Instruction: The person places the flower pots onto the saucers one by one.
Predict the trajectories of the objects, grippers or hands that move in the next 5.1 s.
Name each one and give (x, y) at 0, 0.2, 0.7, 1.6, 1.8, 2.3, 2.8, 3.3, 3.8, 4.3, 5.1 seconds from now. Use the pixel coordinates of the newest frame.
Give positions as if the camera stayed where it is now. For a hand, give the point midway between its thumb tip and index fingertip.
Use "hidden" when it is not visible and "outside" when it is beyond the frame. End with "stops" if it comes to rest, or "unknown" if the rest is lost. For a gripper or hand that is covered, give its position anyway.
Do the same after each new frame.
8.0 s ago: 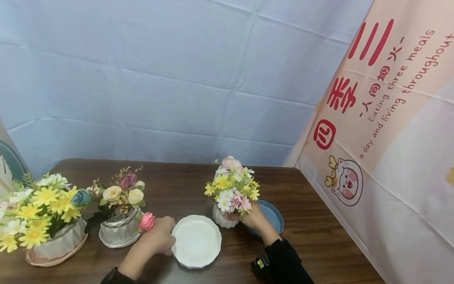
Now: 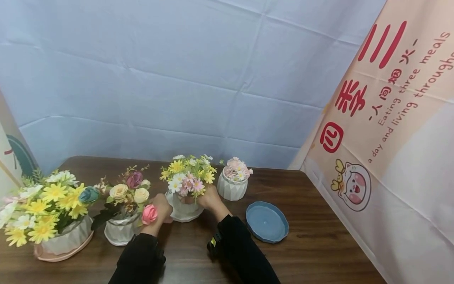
left hand: (169, 210) (170, 208) (170, 208) (176, 214) (177, 211) (186, 220) (193, 224) (203, 226) (211, 224) (217, 225) (225, 219)
right hand: (201, 190) (200, 190) (194, 190) (195, 197) (201, 200) (211, 203) (220, 208) (229, 211) (240, 210) (252, 210) (270, 213)

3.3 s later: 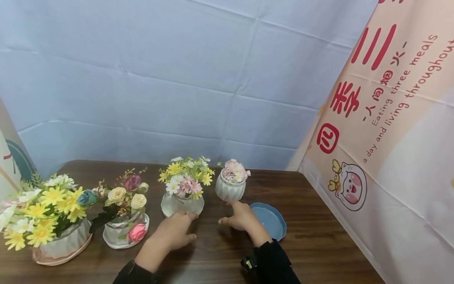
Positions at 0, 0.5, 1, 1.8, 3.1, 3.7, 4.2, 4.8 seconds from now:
left hand: (201, 227) (209, 226) (216, 226) (224, 220) (230, 194) (231, 186) (231, 183) (232, 178)
right hand: (227, 213) (238, 212) (250, 211) (268, 214) (287, 221) stops

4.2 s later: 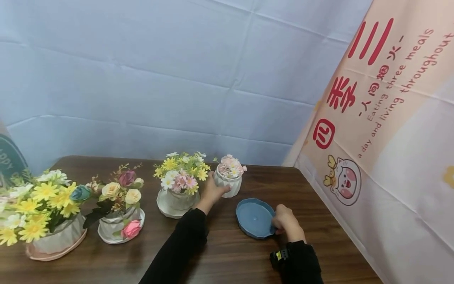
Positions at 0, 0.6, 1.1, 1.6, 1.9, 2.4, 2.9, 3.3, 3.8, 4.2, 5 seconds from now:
blue saucer: (257, 218) (257, 218) (256, 218) (256, 218) (255, 213) (258, 206) stops

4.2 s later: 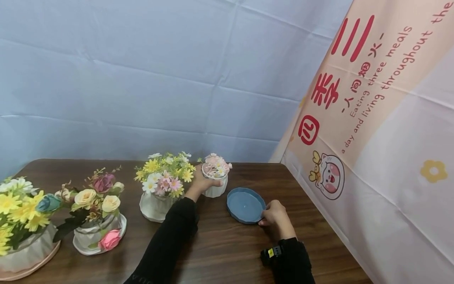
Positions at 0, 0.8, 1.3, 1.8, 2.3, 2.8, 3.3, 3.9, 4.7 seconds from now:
blue saucer: (246, 205) (246, 205) (246, 205) (245, 206) (243, 208) (243, 212) (244, 216) (244, 217) hidden
white ribbed pot with pale pink flowers: (215, 175) (215, 174) (217, 173) (226, 176) (235, 180) (243, 187) (247, 193) (247, 194) hidden
left hand: (217, 173) (216, 170) (219, 170) (228, 173) (237, 177) (245, 183) (249, 189) (248, 189) unknown

